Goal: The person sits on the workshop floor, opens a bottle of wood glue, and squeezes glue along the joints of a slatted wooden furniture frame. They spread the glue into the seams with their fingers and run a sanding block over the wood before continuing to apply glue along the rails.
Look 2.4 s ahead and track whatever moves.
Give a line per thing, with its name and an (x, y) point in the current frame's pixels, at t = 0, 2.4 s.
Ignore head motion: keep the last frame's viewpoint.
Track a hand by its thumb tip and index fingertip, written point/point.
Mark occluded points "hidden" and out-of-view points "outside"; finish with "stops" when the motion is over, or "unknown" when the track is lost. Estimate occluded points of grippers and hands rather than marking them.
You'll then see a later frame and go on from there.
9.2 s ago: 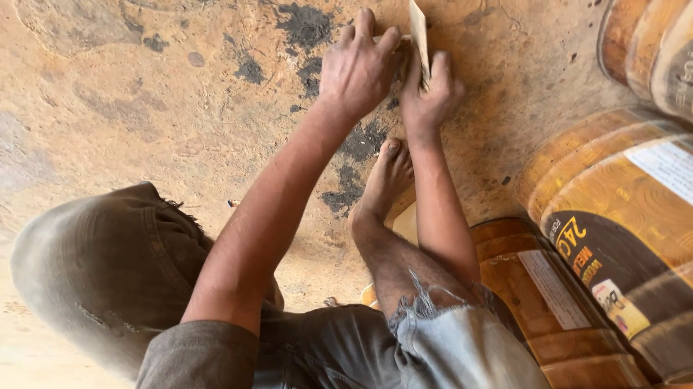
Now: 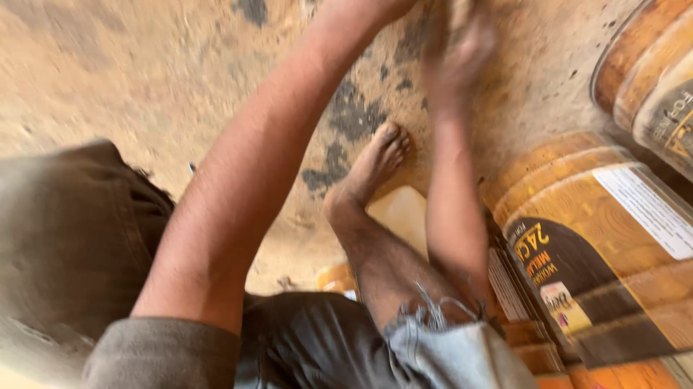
flat rectangular metal scraper: (459, 15) (491, 35)
right hand: outside (487, 56)/(482, 66)

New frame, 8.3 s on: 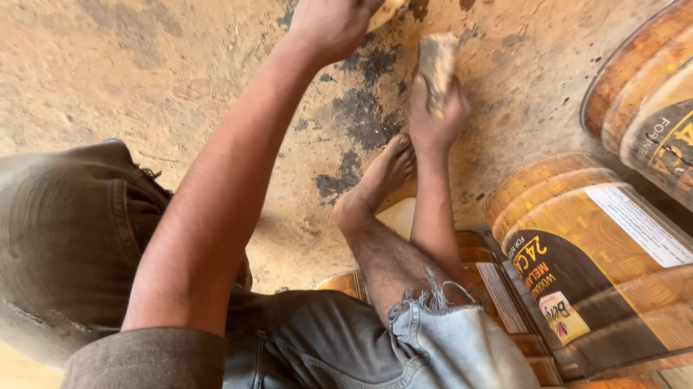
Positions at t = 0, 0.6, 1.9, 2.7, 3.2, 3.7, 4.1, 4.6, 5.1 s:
small white glue bottle with nozzle: (383, 12) (373, 6) (317, 303) hidden hidden hidden hidden hidden hidden
flat rectangular metal scraper: (437, 71) (461, 91) (566, 326) hidden hidden hidden hidden hidden hidden
left hand: outside (382, 26)/outside (332, 337)/(320, 250) unknown
right hand: (425, 78)/(432, 75) (447, 101)/(440, 103) (557, 337)/(556, 339) outside unknown

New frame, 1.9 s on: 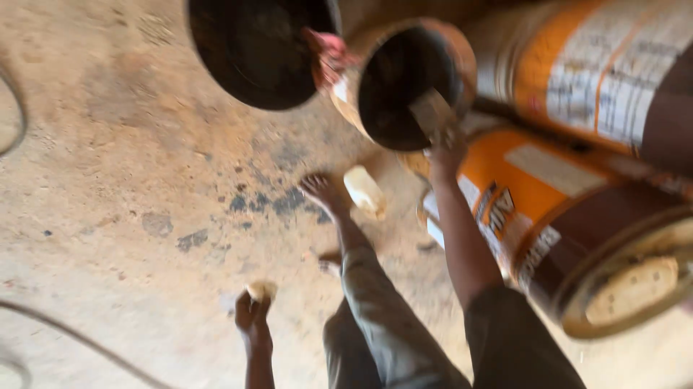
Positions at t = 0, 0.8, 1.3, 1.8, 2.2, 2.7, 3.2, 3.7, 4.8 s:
small white glue bottle with nozzle: (261, 291) outside outside outside outside outside outside outside outside
left hand: (267, 293)/(254, 283) outside outside outside outside outside outside outside outside
right hand: (437, 128)/(448, 122) (274, 346)/(286, 330) outside outside outside outside outside outside outside

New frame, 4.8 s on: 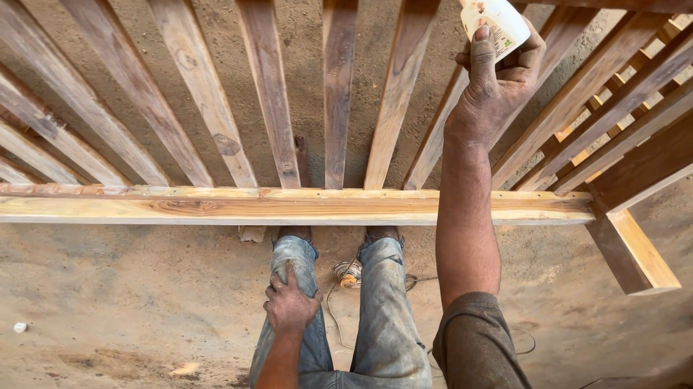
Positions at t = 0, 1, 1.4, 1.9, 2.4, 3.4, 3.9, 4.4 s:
small white glue bottle with nozzle: (495, 24) (514, 34) (560, 50) (605, 64) (640, 75) (422, 26) (467, 24) (367, 89)
right hand: (483, 35)/(508, 23) (503, 37)/(521, 34) (547, 50)/(566, 44) (593, 57)/(606, 52) (630, 65)/(635, 60) (411, 34)/(437, 21) (460, 30)/(477, 25) (360, 109)/(377, 78)

